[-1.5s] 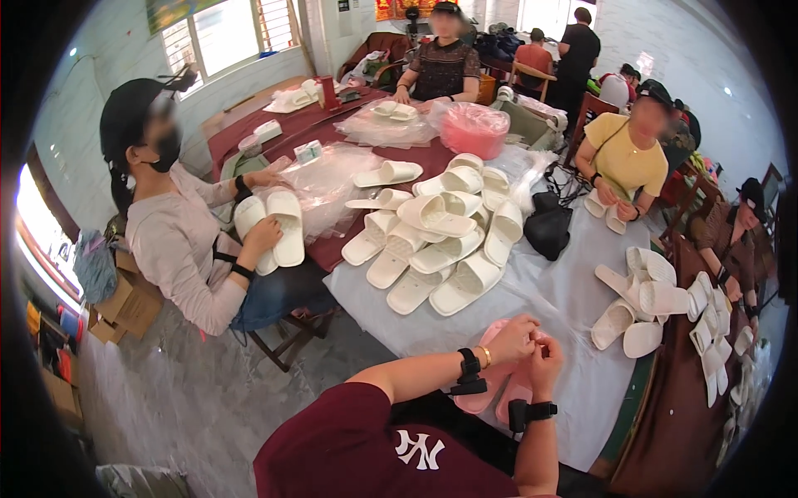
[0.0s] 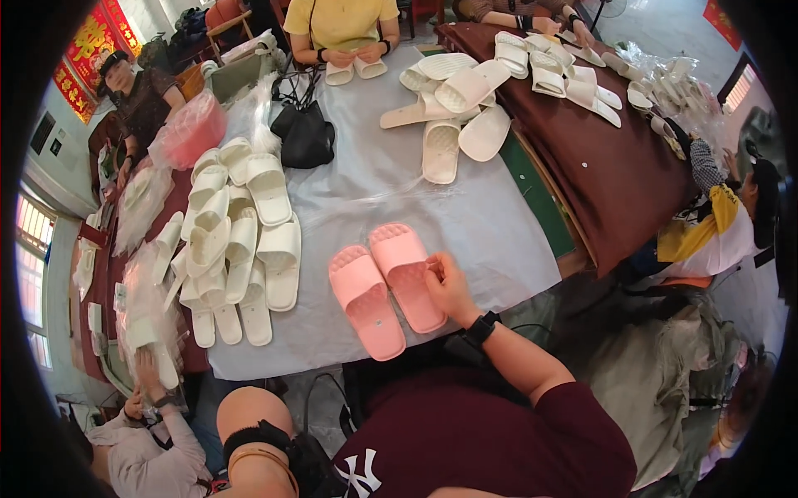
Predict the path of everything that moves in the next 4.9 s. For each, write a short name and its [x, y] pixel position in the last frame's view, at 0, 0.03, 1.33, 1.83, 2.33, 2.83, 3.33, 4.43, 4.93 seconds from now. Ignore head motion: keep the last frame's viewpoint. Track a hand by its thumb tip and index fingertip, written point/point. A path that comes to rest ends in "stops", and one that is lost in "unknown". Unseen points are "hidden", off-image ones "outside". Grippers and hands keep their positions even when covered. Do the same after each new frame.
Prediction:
pink slide slipper: [367, 300] [367, 300] [367, 300] [367, 300] [367, 300] [343, 301] [223, 263] [144, 264] [144, 264]
pink slide slipper: [407, 276] [407, 276] [407, 276] [407, 276] [407, 276] [396, 285] [288, 260] [184, 211] [184, 211]
white slide slipper: [415, 115] [415, 115] [415, 115] [415, 115] [415, 115] [415, 115] [415, 115] [415, 115] [525, 159]
white slide slipper: [484, 132] [484, 132] [484, 132] [484, 132] [484, 132] [484, 132] [484, 132] [502, 122] [578, 76]
right hand: [428, 273]/[429, 263] [429, 272]/[430, 262] [428, 270]/[427, 261] [432, 273]/[432, 264] [421, 269]/[419, 259] [431, 279]/[424, 270] [431, 267]/[425, 266] [515, 130]/[511, 132] [607, 126]/[596, 114]

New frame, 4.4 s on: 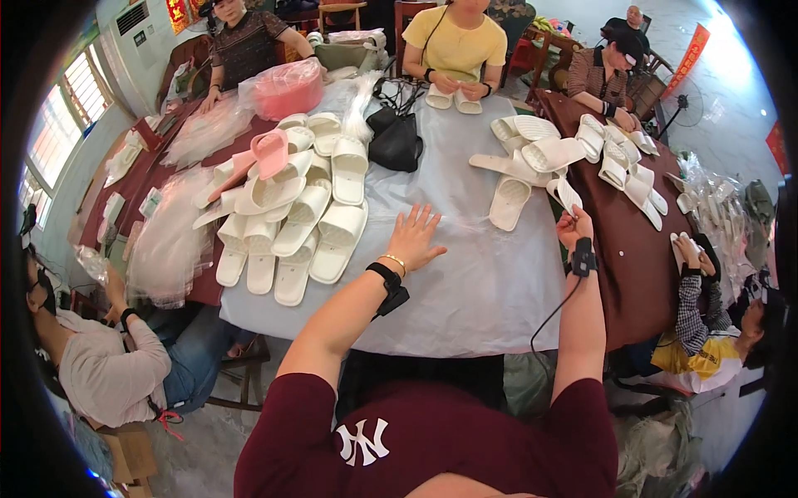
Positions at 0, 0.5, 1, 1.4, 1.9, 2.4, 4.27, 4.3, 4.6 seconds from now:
white slide slipper: [505, 167] [590, 225] [467, 276] [397, 254] [409, 296] [411, 297] [402, 302] stops
white slide slipper: [565, 194] [641, 176] [552, 194] [450, 257] [474, 326] [462, 309] [455, 301] stops
left hand: [443, 248]/[437, 213] [441, 253]/[433, 220] [417, 231]/[420, 227] [359, 278]/[356, 271] [376, 331]/[380, 313] [389, 299]/[390, 283] [446, 261]/[448, 256] [447, 261]/[449, 256] [431, 252]/[432, 251]
right hand: [572, 204]/[568, 205] [650, 222]/[645, 210] [584, 260]/[567, 229] [513, 277]/[511, 268] [501, 311]/[504, 294] [478, 306]/[488, 279] [450, 256]/[444, 251] [451, 256]/[445, 251] [457, 238]/[454, 238]

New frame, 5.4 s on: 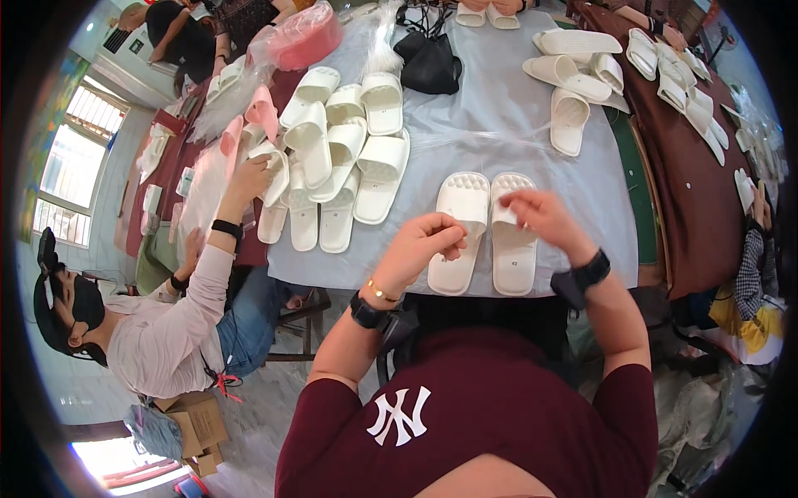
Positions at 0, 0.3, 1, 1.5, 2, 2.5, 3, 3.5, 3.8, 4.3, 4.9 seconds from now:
thin clear plastic tie: [466, 230] [467, 227] [456, 184] [461, 188] [446, 162] [497, 181] [517, 184] [508, 168] [504, 175] [488, 180] [490, 183]
left hand: [457, 230]/[463, 233] [461, 226]/[465, 229] [454, 191]/[455, 177] [461, 188]/[451, 192] [446, 158]/[442, 159] [494, 178]/[489, 179] [515, 188]/[512, 187] [508, 168]/[506, 170] [498, 176]/[496, 177] [480, 174]/[484, 176] [484, 182]/[485, 184]
right hand: [512, 204]/[501, 203] [487, 275]/[483, 284] [466, 241]/[458, 250] [461, 236]/[454, 241] [511, 282]/[511, 285] [502, 279]/[502, 275] [501, 243]/[500, 236] [509, 248]/[501, 238] [520, 194]/[523, 179] [498, 186]/[498, 183] [497, 188]/[498, 186]

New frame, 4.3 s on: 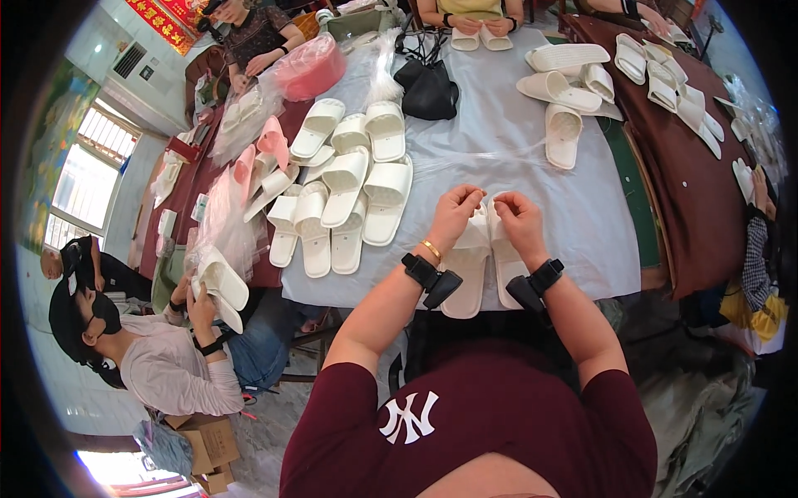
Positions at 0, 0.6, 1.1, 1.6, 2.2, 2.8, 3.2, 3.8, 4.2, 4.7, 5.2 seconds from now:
white slide slipper: [465, 260] [465, 260] [465, 260] [465, 260] [465, 260] [465, 260] [469, 252] [455, 245] [384, 207] [304, 183] [278, 229]
white slide slipper: [510, 253] [510, 253] [510, 253] [510, 253] [510, 253] [510, 253] [516, 248] [502, 248] [435, 231] [342, 181] [306, 188]
white slide slipper: hidden hidden hidden hidden hidden hidden hidden [666, 173] [666, 173] [644, 178] [666, 169]
left hand: [479, 194]/[484, 195] [484, 201]/[485, 203] [485, 204]/[483, 205] [494, 209]/[490, 208] [494, 206]/[488, 206] [497, 211]/[489, 218] [502, 262]/[486, 266] [492, 248]/[474, 254] [410, 222]/[395, 234] [309, 201]/[295, 182] [452, 431]/[472, 422]
right hand: [498, 204]/[498, 201] [497, 207]/[498, 204] [498, 206]/[499, 204] [504, 209]/[503, 207] [504, 210]/[504, 207] [509, 213]/[509, 205] [550, 210]/[549, 204] [540, 219]/[535, 220] [581, 212]/[575, 211] [639, 170]/[640, 167] [626, 124]/[620, 113]

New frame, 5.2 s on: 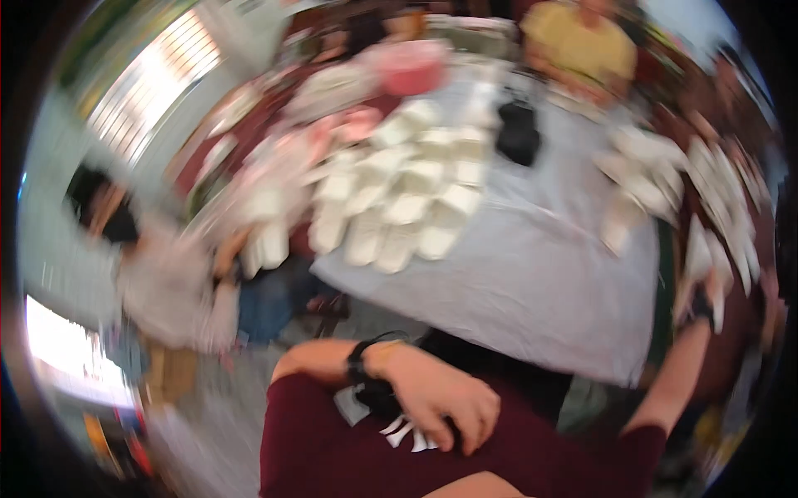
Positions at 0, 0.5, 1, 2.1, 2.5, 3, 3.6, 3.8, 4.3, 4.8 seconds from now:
white slide slipper: [696, 276] [681, 280] [657, 300] [535, 312] [535, 312] [535, 312] [535, 312] [533, 315] [504, 308] [497, 308]
white slide slipper: [721, 272] [721, 272] [721, 272] [721, 272] [721, 272] [721, 272] [574, 293] [564, 299] [547, 311] [547, 311]
left hand: [443, 452]/[463, 449] [433, 447]/[442, 441] [493, 447]/[521, 445] [469, 374]/[476, 364] [457, 369]/[455, 370] [460, 361]/[459, 358] [504, 331]/[508, 304] [526, 327]/[525, 284] [512, 276]/[520, 241] [514, 241]/[515, 205]
right hand: [674, 222]/[672, 210] [618, 188]/[606, 176] [638, 245]/[626, 234] [555, 349]/[554, 340] [516, 411]/[520, 409] [543, 391]/[546, 389] [593, 310]/[607, 292] [580, 298]/[589, 285] [589, 262]/[590, 252] [581, 260]/[578, 260]

